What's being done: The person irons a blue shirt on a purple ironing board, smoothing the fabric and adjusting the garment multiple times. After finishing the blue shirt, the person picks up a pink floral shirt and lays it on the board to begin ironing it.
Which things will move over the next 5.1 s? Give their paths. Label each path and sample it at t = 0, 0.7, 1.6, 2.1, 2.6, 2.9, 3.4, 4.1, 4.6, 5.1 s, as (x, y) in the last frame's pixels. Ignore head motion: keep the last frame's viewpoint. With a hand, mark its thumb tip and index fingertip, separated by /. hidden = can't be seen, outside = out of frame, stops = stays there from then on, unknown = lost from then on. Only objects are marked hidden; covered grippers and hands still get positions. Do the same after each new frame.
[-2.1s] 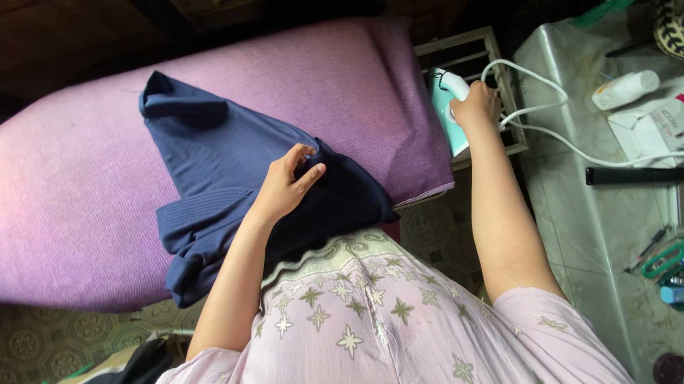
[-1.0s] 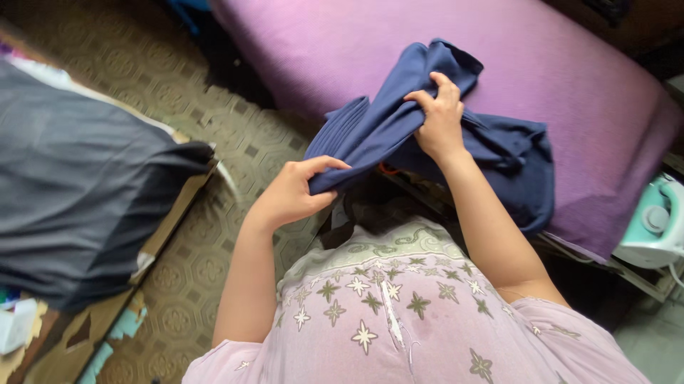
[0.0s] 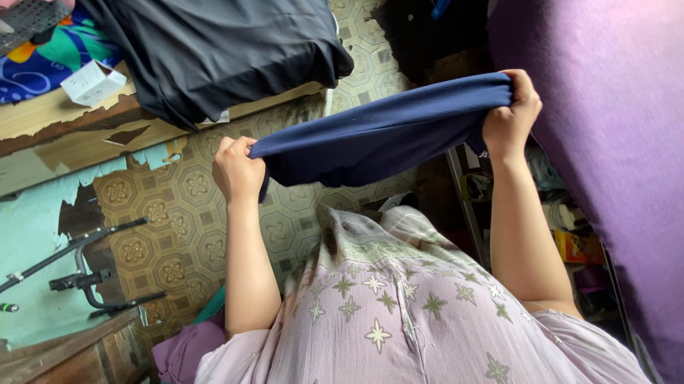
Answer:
navy blue shirt: (374, 133) (395, 67) outside outside outside outside outside stops
left hand: (253, 154)/(257, 146) (314, 38)/(312, 41) outside outside outside outside outside outside outside outside
right hand: (510, 100)/(497, 79) outside outside outside outside outside outside outside outside outside

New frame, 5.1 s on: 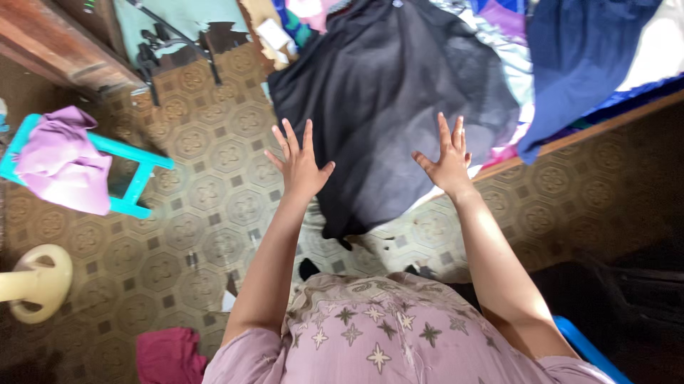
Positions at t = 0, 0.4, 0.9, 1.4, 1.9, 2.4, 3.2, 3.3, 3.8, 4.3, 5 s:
pink floral shirt: outside outside outside outside outside outside outside (266, 5) (256, 136) (213, 264) (104, 324)
left hand: (333, 166)/(308, 120) (237, 179)/(207, 142) (194, 179)/(161, 150) (171, 100)/(147, 68) (178, 36)/(164, 8) outside outside outside (288, 39)/(291, 51) (253, 173)/(251, 192) outside
right hand: (412, 157)/(441, 114) (327, 153)/(349, 114) (288, 123)/(304, 85) (264, 42)/(275, 4) (261, 4)/outside outside outside (242, 2)/outside (199, 159)/(208, 159) (106, 342)/(122, 338) (0, 374)/outside

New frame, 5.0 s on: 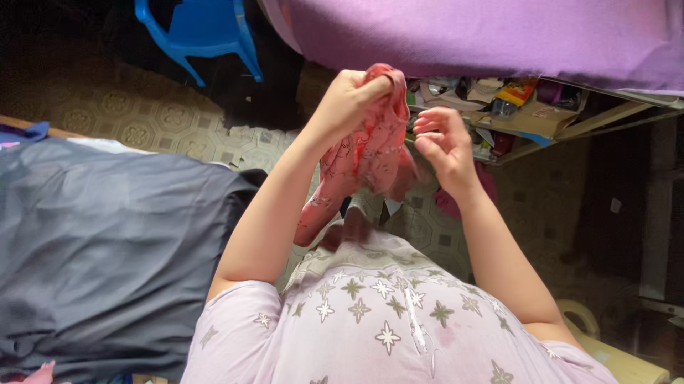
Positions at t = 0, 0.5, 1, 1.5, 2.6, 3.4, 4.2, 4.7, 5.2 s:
pink floral shirt: (363, 155) (397, 92) (411, 28) outside (489, 12) (484, 9) outside outside outside
left hand: (388, 76)/(390, 96) (447, 0)/(445, 24) outside outside outside (373, 16)/(324, 4) outside outside outside
right hand: (421, 140)/(425, 118) (452, 77)/(442, 79) (470, 84)/(470, 76) (561, 70)/(561, 61) outside (491, 10)/outside (490, 27)/(494, 2) (673, 6)/(652, 11) outside

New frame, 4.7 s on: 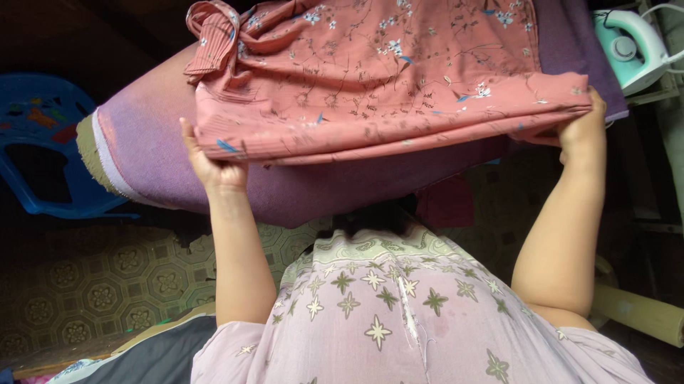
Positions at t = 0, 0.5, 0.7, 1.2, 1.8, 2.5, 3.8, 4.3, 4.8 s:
pink floral shirt: (385, 85) (392, 22) outside outside (372, 17) (375, 45) (341, 78) (353, 71) (357, 71)
left hand: (184, 125)/(208, 107) (218, 67)/(234, 53) outside (142, 58)/(149, 33) (167, 52)/(181, 29) (169, 103)/(168, 92) (234, 151)/(223, 163) (248, 148)/(200, 148) (389, 120)/(392, 107)
right hand: (579, 84)/(557, 84) outside unknown

